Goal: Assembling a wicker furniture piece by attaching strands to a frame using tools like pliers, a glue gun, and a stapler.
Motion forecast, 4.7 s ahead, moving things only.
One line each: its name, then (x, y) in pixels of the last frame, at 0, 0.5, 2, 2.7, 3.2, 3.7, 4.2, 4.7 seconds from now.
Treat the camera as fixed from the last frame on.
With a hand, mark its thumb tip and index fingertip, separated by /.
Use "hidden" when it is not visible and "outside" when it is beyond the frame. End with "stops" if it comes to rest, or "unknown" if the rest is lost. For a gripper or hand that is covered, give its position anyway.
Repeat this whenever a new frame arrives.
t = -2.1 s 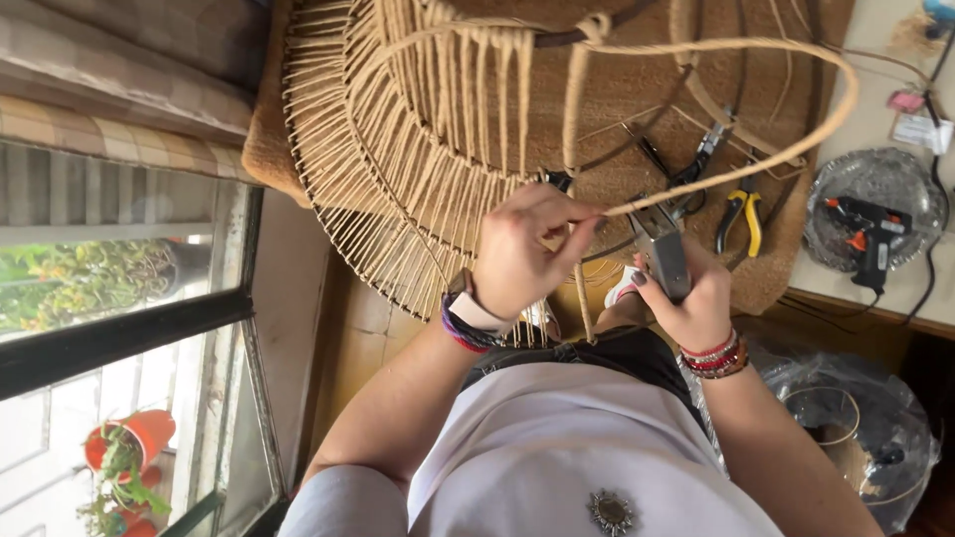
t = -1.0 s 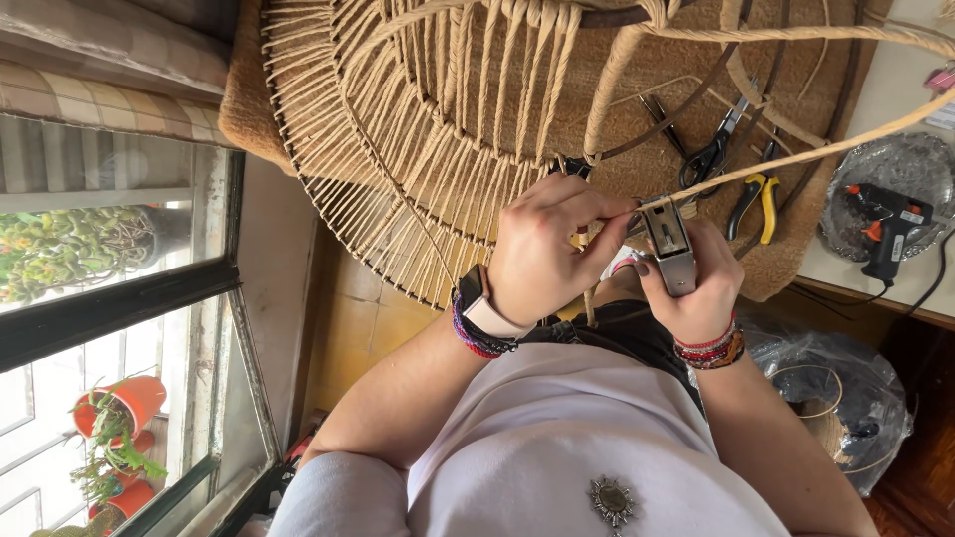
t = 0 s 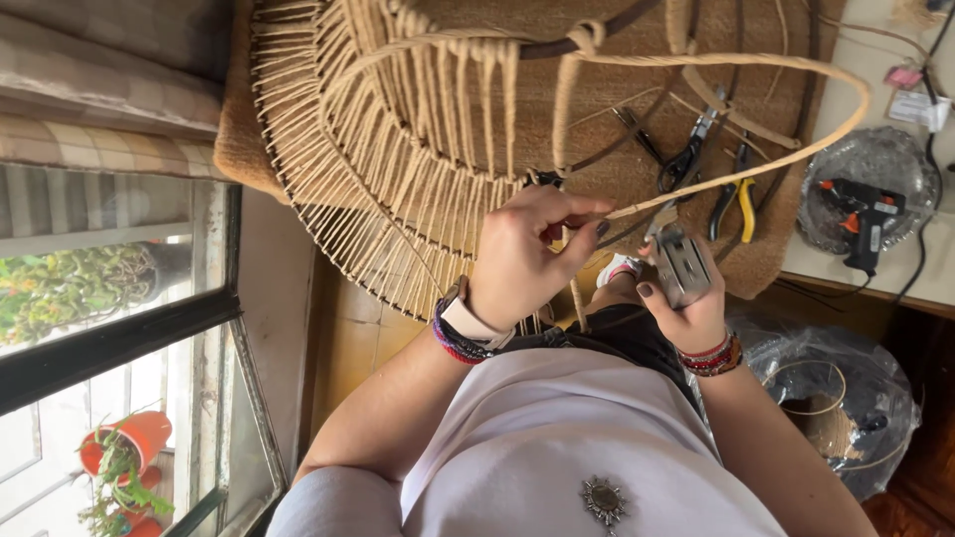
dark grey metal plier stapler: (680, 265) (702, 320) (671, 371) (645, 357) (652, 355) (652, 355) (647, 350) (644, 328)
yellow and black needle-nose pliers: (737, 194) (737, 194) (805, 410) (785, 401) (780, 402) (771, 404) (764, 407) (750, 320)
long looped tan wicker strand: (862, 101) (778, 177) stops
left hand: (596, 223)/(606, 204) (723, 338)/(741, 286) (690, 391)/(716, 368) (657, 378)/(689, 358) (678, 412)/(696, 367) (667, 404)/(699, 375) (643, 357)/(683, 352) (625, 345)/(657, 314)
right hand: (636, 278)/(647, 256) (663, 295)/(667, 268) (874, 457)/(864, 394) (850, 435)/(828, 387) (857, 440)/(828, 379) (844, 439)/(816, 388) (831, 417)/(791, 382) (759, 356)/(741, 315)

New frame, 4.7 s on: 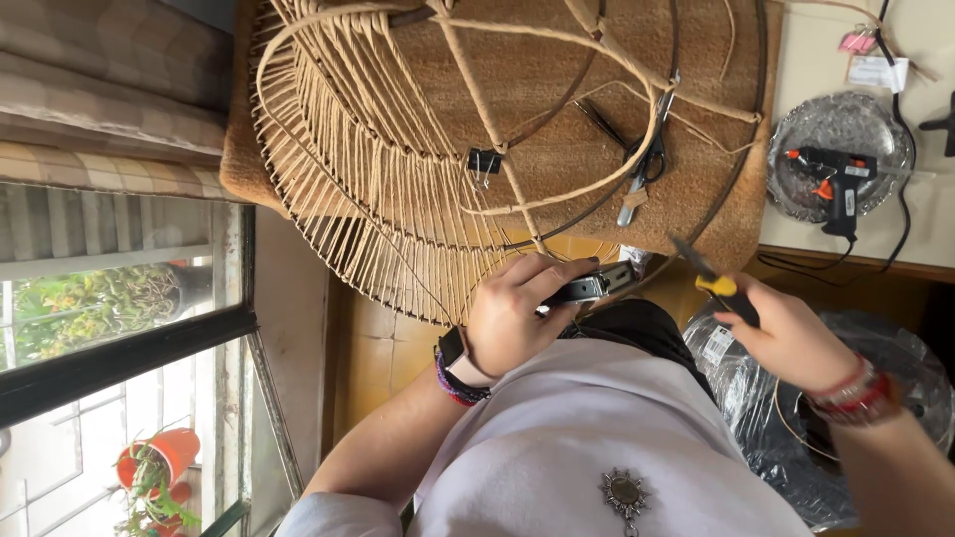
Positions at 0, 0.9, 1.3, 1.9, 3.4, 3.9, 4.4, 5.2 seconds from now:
dark grey metal plier stapler: (589, 283) (552, 133) (546, 130) (540, 138) stops
yellow and black needle-nose pliers: (716, 283) (696, 169) stops
black tweezers: (600, 124) (600, 124) (605, 120) (612, 113) (585, 215) (584, 215) (574, 216) (572, 208)
long looped tan wicker strand: (654, 101) (654, 101) (654, 101) (654, 101) (682, 20) (679, 15) (690, 22) (688, 26)
left hand: (571, 300)/(593, 264) (538, 145)/(502, 127) (566, 181)/(578, 173) (469, 207)/(477, 182) (525, 187)/(534, 164) (517, 192)/(534, 165) (523, 184)/(528, 167) (532, 179)/(535, 166)
right hand: (730, 319)/(712, 281) (616, 155)/(606, 139) (591, 115)/(591, 124) (626, 113)/(621, 109) (595, 221)/(585, 196) (595, 220)/(583, 195) (589, 223)/(573, 199) (587, 223)/(574, 195)

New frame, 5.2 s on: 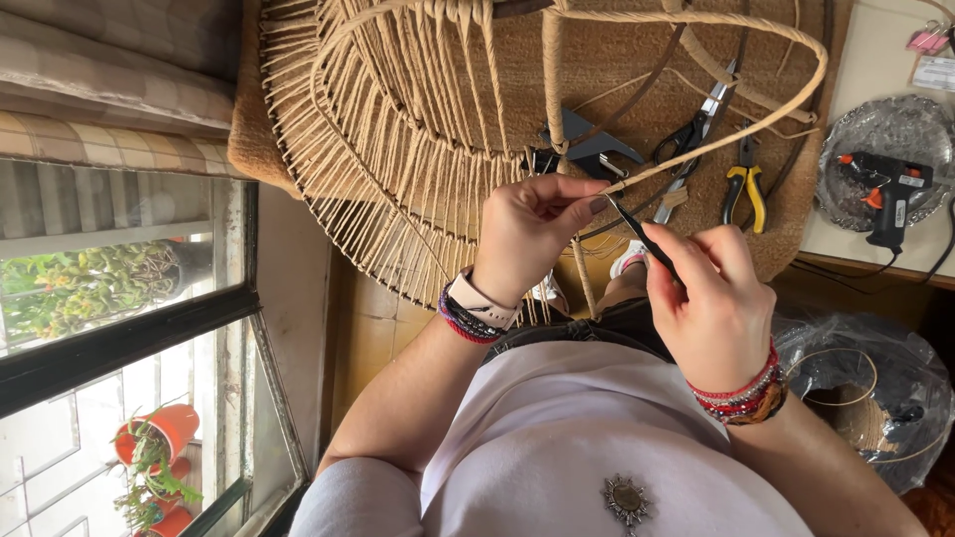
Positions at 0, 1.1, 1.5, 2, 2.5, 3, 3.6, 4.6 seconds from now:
black tweezers: (645, 239) (655, 232) (639, 226) (633, 222) (639, 227) (617, 204) (617, 200) (632, 218)
long looped tan wicker strand: (822, 60) (796, 53) (788, 58) (788, 63) (792, 58) (797, 54) (793, 61) (786, 62)
left hand: (602, 204)/(605, 189) (593, 199)/(605, 192) (586, 196)/(598, 189) (584, 198)/(594, 191) (580, 196)/(592, 189) (577, 195)/(590, 188) (577, 195)/(592, 187) (576, 197)/(580, 191)
right hand: (659, 255)/(650, 225) (653, 234)/(648, 212) (644, 239)/(638, 219) (638, 239)/(637, 219) (643, 236)/(637, 210) (653, 231)/(633, 216) (651, 232)/(633, 215) (637, 226)/(626, 207)

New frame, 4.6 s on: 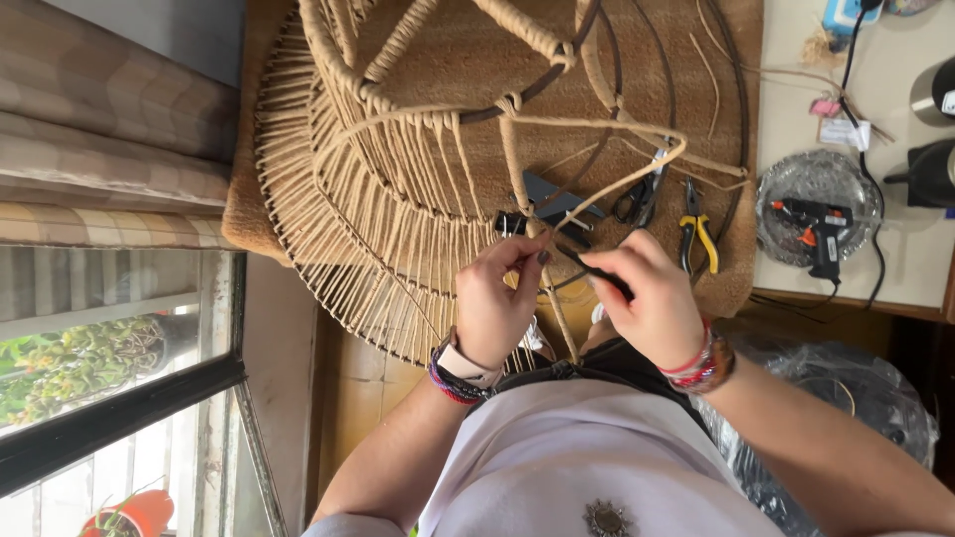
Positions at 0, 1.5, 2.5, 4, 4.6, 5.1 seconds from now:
black tweezers: (591, 267) (579, 265) (608, 281) (616, 272) (598, 255) (600, 260)
long looped tan wicker strand: (683, 142) (694, 141) (726, 142) (713, 134) (715, 133) (712, 142)
left hand: (539, 251)/(542, 246) (549, 248)/(552, 245) (556, 258)/(569, 242) (564, 257)/(572, 244) (561, 255)/(570, 246) (566, 261)/(574, 251)
right hand: (597, 274)/(585, 258) (605, 285)/(595, 273) (628, 299)/(619, 280) (626, 285)/(620, 265) (630, 277)/(616, 266) (629, 283)/(619, 273)

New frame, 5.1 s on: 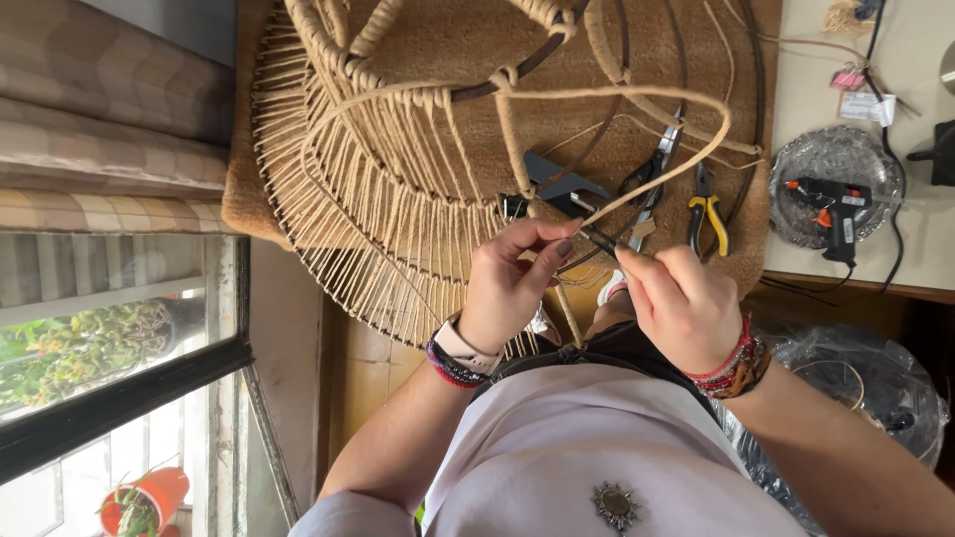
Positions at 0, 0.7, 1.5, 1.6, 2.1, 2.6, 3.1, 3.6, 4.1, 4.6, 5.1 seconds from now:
dark grey metal plier stapler: (564, 186) (564, 186) (549, 182) (542, 180) (610, 205) (631, 260) (564, 282) (505, 318) (501, 314) (497, 316) (502, 305)
black tweezers: (604, 243) (708, 232) (668, 219) stops
long looped tan wicker strand: (727, 115) (697, 165) (710, 163) (710, 163) (621, 240) (569, 255) (532, 251) (541, 256) (550, 252) stops
left hand: (568, 245)/(577, 234) (562, 239)/(565, 236) (565, 296)/(585, 270) (582, 282)/(594, 257) (553, 318)/(563, 299) (520, 334)/(541, 326) (470, 334)/(491, 331) (463, 320)/(479, 319) (461, 316)/(471, 316) (461, 319)/(467, 319) (461, 310)/(471, 316)
right hand: (634, 266)/(624, 256) (717, 260)/(722, 230) (567, 228)/(583, 174) (572, 218)/(581, 177) (642, 226)/(661, 245) (660, 251)/(640, 267) (576, 320)/(578, 290) (530, 335)/(526, 310) (532, 331)/(524, 282) (522, 327)/(526, 286) (529, 317)/(525, 270)

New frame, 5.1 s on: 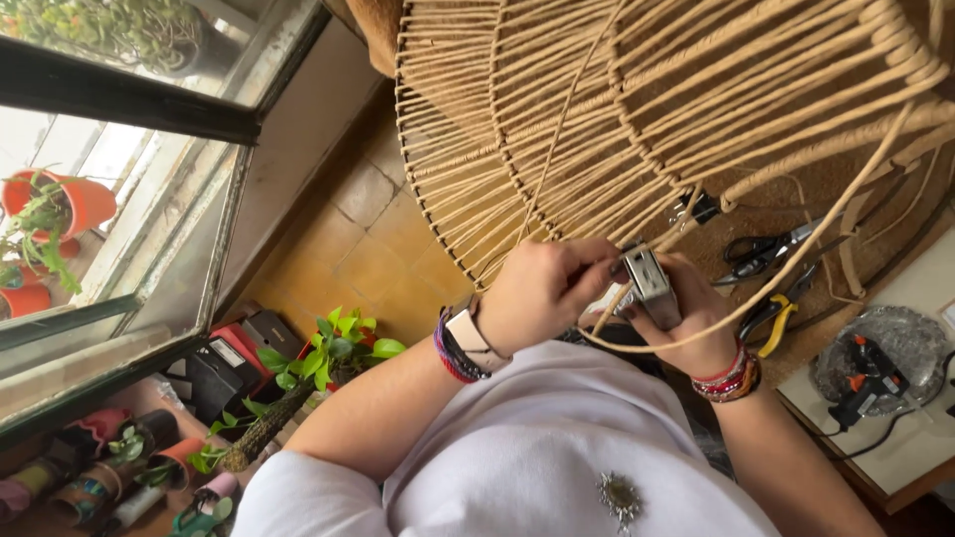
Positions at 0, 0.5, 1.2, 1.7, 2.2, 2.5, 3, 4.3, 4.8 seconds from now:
dark grey metal plier stapler: (651, 286) (662, 299) (676, 307) (699, 304) (710, 281) (720, 289) (690, 182) (712, 215) (712, 215)
yellow and black needle-nose pliers: (777, 306) (777, 306) (777, 306) (777, 306) (777, 306) (777, 306) (777, 306) (795, 340) (690, 339)
long looped tan wicker strand: (776, 277) (786, 280) (818, 290) (819, 303) (793, 302) (796, 297) (793, 276) (734, 273) (741, 284)
left hand: (616, 265)/(614, 276) (623, 273)/(625, 275) (623, 272)/(623, 292) (641, 276)/(643, 298) (644, 288)/(656, 269) (642, 287)/(644, 269) (668, 288)/(675, 289) (667, 291)/(679, 275) (648, 283)/(672, 278)
right hand: (624, 303)/(652, 259) (641, 314)/(656, 270) (647, 325)/(656, 288) (676, 321)/(684, 299) (693, 311)/(728, 283) (726, 329)/(759, 277) (689, 218)/(711, 189) (770, 372)/(752, 350) (694, 393)/(648, 364)

